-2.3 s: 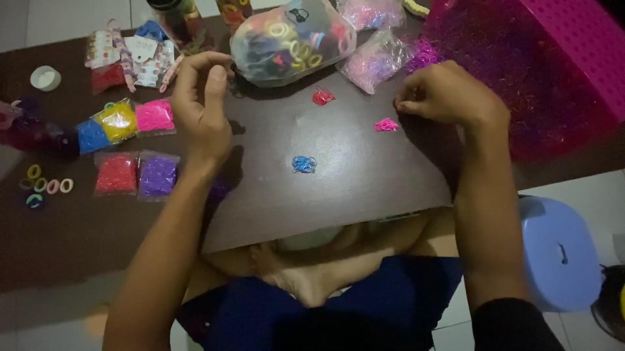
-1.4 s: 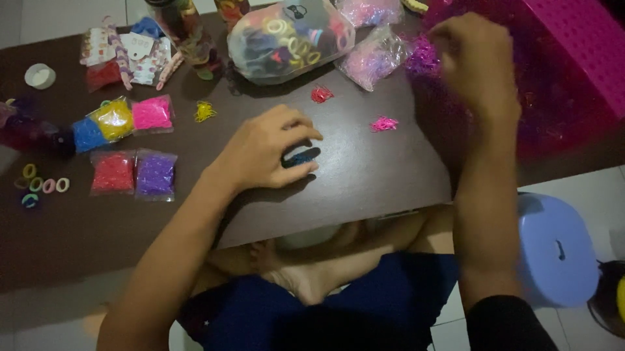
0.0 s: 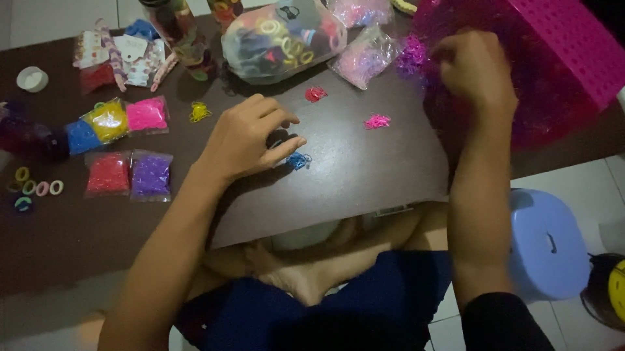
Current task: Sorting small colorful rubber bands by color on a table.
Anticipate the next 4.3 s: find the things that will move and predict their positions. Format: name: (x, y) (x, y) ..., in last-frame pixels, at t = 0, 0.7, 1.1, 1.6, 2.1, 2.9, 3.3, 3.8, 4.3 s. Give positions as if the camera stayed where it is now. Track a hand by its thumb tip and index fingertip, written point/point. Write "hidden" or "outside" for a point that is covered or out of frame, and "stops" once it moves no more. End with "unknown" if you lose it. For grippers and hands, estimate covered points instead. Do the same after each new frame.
left hand: (301, 137)/(292, 122) (261, 93)/(256, 71) (266, 96)/(259, 76) stops
right hand: (453, 68)/(433, 50) (440, 61)/(436, 46) (437, 55)/(436, 45) (445, 41)/(442, 24) (458, 127)/(450, 104) (467, 90)/(467, 80) (460, 96)/(460, 83) (455, 87)/(456, 81) (420, 91)/(421, 80)

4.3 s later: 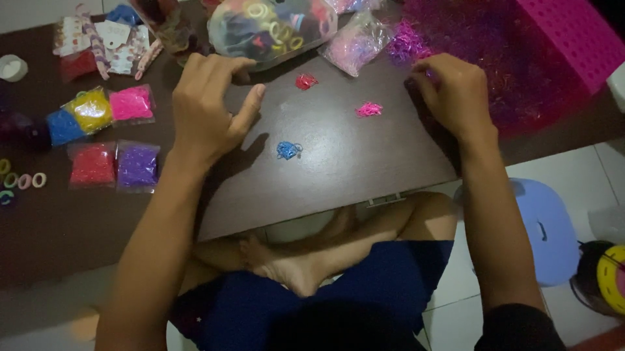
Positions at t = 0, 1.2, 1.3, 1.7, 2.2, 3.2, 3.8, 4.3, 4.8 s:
small blue rubber band: hidden hidden hidden (409, 78) (310, 124) (288, 140) hidden hidden hidden
left hand: (259, 85)/(251, 62) (260, 85)/(253, 63) (260, 86)/(254, 64) (267, 91)/(263, 68) (306, 126)/(302, 125) (280, 137)/(278, 136) (277, 120)/(273, 114) (270, 105)/(266, 100) (239, 75)/(220, 42)
right hand: (416, 77)/(417, 65) (422, 81)/(423, 74) (421, 81)/(422, 74) (417, 83)/(413, 73) (318, 121)/(314, 122) (329, 118)/(331, 97) (429, 57)/(427, 36) (446, 50)/(438, 39) (409, 61)/(410, 50)

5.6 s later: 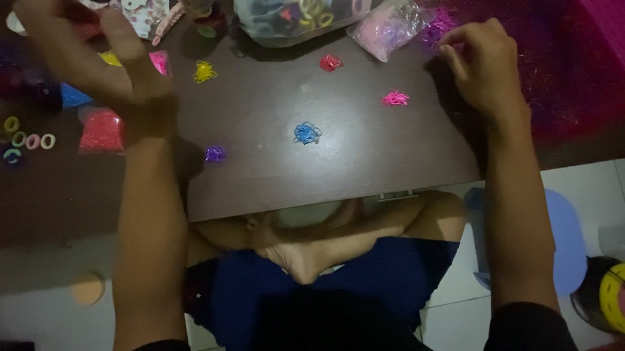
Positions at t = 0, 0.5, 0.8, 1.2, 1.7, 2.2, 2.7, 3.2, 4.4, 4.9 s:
small purple rubber band: hidden hidden hidden hidden hidden hidden hidden (317, 94) (320, 104) (325, 107)
left hand: (112, 12)/outside (122, 11)/outside (140, 11)/outside (168, 19)/outside (174, 15)/outside (180, 14)/outside (227, 31)/(218, 15) (315, 96)/(315, 84) (321, 102)/(316, 97) (325, 101)/(319, 106)
right hand: (445, 49)/(447, 44) (447, 52)/(453, 42) (450, 50)/(453, 46) (448, 53)/(451, 46) (437, 53)/(441, 53) (448, 62)/(441, 50) (426, 47)/(425, 42) (324, 94)/(326, 76) (331, 111)/(327, 84) (328, 104)/(331, 86)

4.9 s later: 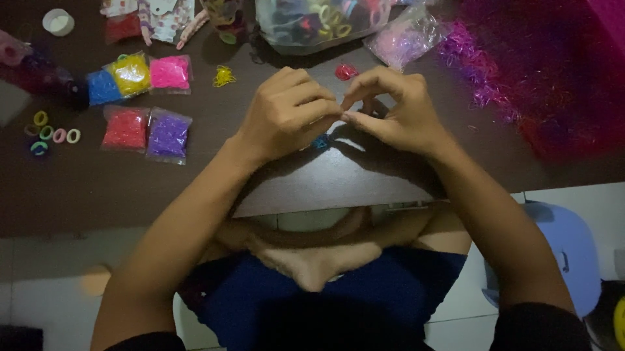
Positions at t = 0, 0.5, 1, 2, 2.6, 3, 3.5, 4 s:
small purple rubber band: (342, 113) (286, 133) (234, 151) hidden hidden hidden hidden hidden
left hand: (342, 107)/(337, 113) (283, 83)/(289, 77) (227, 151)/(228, 146) (240, 157)/(235, 141) (317, 57)/(315, 26) (289, 45)/(279, 15) (223, 3)/outside (228, 6)/outside
right hand: (344, 111)/(348, 94) (351, 91)/(353, 74) (451, 23)/(461, 11) (510, 105)/(514, 98) (488, 82)/(492, 65) (489, 81)/(493, 70) (496, 80)/(497, 69) (493, 78)/(502, 68)

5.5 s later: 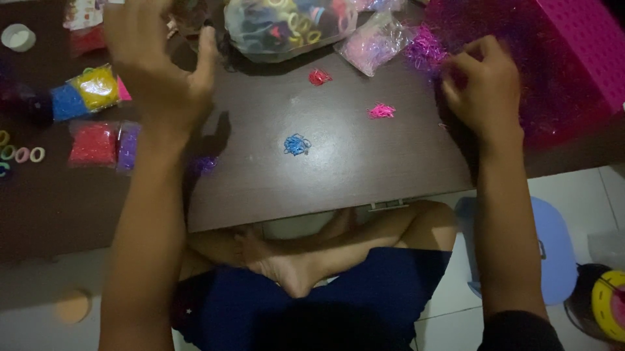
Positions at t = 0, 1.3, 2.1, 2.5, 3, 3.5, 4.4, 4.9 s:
small yellow rubber band: hidden (291, 103) (189, 82) hidden hidden hidden hidden hidden
small red rubber band: hidden hidden hidden hidden hidden hidden (411, 75) (325, 75)
left hand: (207, 25)/outside (286, 111)/(284, 99) (181, 78)/(179, 73) (199, 76)/(190, 56) (381, 255)/(377, 251) (360, 255)/(354, 252) (384, 256)/(379, 251) (349, 247)/(348, 246)
right hand: (452, 75)/(451, 63) (296, 102)/(293, 89) (346, 56)/(341, 52) (399, 9)/(407, 0) (444, 52)/(436, 40) (453, 58)/(447, 41) (419, 79)/(425, 73) (334, 68)/(330, 65)

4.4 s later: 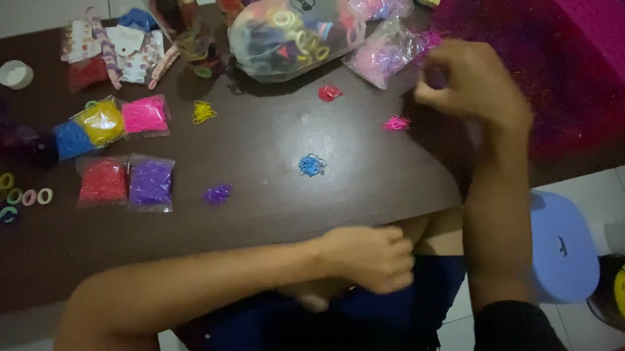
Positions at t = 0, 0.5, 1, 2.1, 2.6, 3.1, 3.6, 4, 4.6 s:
small red rubber band: (418, 86) (330, 92) hidden hidden hidden hidden hidden hidden hidden
left hand: (400, 274)/(394, 268) (360, 259)/(358, 257) (330, 283)/(329, 274) (331, 250)/(327, 245) (348, 266)/(340, 259) (349, 263)/(342, 255) (360, 255)/(351, 253) (356, 250)/(347, 247) (346, 269)/(344, 253)
right hand: (426, 90)/(432, 84) (338, 84)/(335, 82) (344, 76)/(334, 68) (344, 93)/(317, 82) (326, 99)/(320, 93) (448, 37)/(438, 31) (501, 126)/(485, 102) (463, 122)/(468, 112) (459, 122)/(457, 103)

